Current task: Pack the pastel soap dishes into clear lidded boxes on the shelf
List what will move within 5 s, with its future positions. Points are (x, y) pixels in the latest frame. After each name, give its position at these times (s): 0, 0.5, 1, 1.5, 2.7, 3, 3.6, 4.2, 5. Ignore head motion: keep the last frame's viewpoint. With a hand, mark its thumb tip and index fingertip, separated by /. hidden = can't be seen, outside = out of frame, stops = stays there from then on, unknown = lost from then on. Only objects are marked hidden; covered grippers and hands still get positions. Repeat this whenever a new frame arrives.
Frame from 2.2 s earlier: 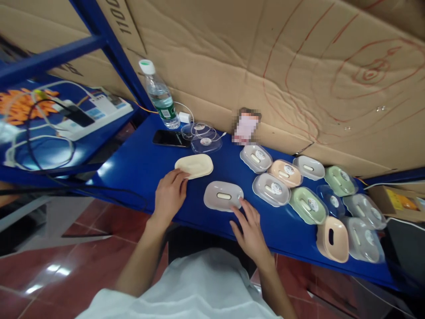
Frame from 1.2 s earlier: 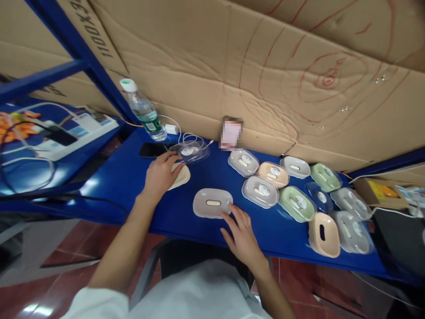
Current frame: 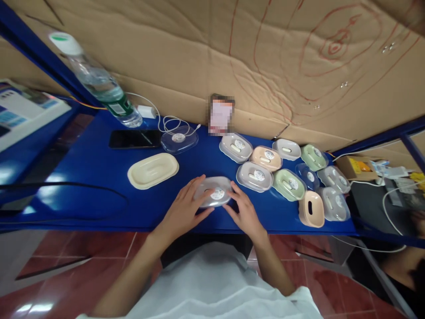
grey soap dish: (214, 193) (211, 196) (208, 199) (211, 205) (163, 189) (163, 189) (144, 181) (141, 179) (141, 179)
clear lid with round sticker: (214, 191) (212, 195) (208, 199) (211, 204) (165, 187) (165, 187) (144, 179) stops
cream soap dish base: (153, 170) (153, 170) (153, 170) (153, 170) (143, 179) (221, 199) (221, 190) (222, 191) hidden
grey soap dish: (287, 149) (287, 149) (287, 149) (287, 149) (287, 149) (287, 149) (287, 149) (285, 151) (214, 198)
left hand: (211, 207)/(214, 190) (209, 210)/(212, 189) (207, 213)/(209, 194) (207, 219)/(214, 201) (153, 204)/(152, 197) (220, 215)/(225, 213) (172, 193)/(178, 185) (211, 208)/(215, 193) (195, 212)/(200, 192)

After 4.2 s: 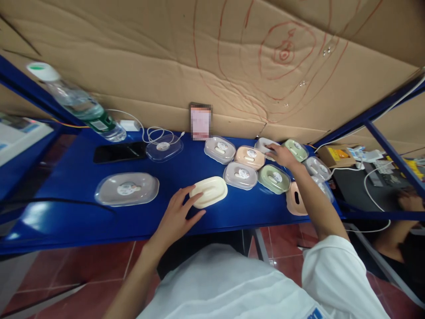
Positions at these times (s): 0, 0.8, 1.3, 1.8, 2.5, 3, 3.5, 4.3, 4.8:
grey soap dish: (267, 147) (201, 198) (197, 200) (198, 200) (204, 198) (205, 195) (204, 195) (184, 174) (165, 164)
clear lid with round sticker: (164, 148) (164, 148) (164, 148) (193, 169) (204, 196) (205, 193) (204, 193) (185, 172) (164, 162)
left hand: (199, 209)/(201, 195) (183, 215)/(186, 195) (176, 162)/(171, 145) (189, 184)/(189, 173) (194, 214)/(202, 198) (196, 212)/(200, 194) (196, 210)/(199, 191) (183, 216)/(183, 202) (216, 212)/(226, 204)
right hand: (267, 153)/(266, 147) (204, 214)/(193, 206) (203, 215)/(196, 201) (203, 216)/(210, 186) (214, 211)/(212, 194) (214, 209)/(215, 195) (214, 206)/(215, 190) (198, 197)/(194, 179) (304, 179)/(301, 175)

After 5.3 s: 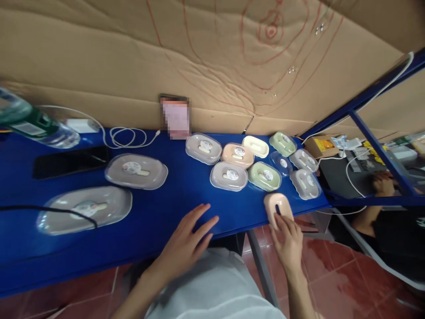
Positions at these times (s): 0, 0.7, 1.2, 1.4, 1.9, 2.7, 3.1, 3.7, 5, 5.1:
peach slotted soap dish: (278, 211) (160, 218) (178, 200) (185, 208) (197, 208) (189, 211) (190, 211) (190, 212) (189, 211) (187, 210)
cream soap dish base: (256, 146) (253, 146) (198, 217) (193, 218) hidden hidden hidden hidden hidden hidden
clear lid with round sticker: (282, 163) (282, 163) (282, 163) (282, 163) (282, 163) (270, 150) (209, 195) (191, 210) (190, 210) (188, 208)
left hand: (207, 234)/(218, 220) (157, 242)/(160, 229) (169, 229)/(172, 216) (179, 233)/(186, 220) (188, 232)/(199, 218) (177, 233)/(186, 220) (176, 230)/(177, 211) (179, 233)/(178, 213) (176, 231)/(177, 213) (176, 231)/(176, 213)
right hand: (269, 227)/(272, 215) (258, 156)/(261, 152) (212, 232)/(205, 229) (213, 220)/(204, 212) (219, 218)/(210, 208) (279, 158)/(278, 151) (227, 210)/(219, 199) (205, 225)/(197, 215) unknown

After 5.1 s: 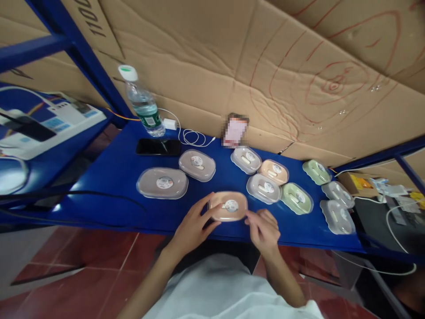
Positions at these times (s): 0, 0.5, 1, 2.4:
grey soap dish: (162, 183) (162, 183) (162, 183) (198, 197)
clear lid with round sticker: (163, 183) (163, 183) (163, 183) (198, 196)
peach slotted soap dish: (228, 206) (230, 209) (227, 211) (236, 198)
clear lid with round sticker: (229, 205) (232, 209) (228, 210) (237, 198)
left hand: (216, 221)/(221, 206) (217, 222)/(223, 206) (216, 225)/(221, 210) (194, 197)/(191, 186)
right hand: (257, 232)/(247, 229) (236, 154)/(235, 144) (232, 212)/(226, 195) (240, 205)/(243, 191)

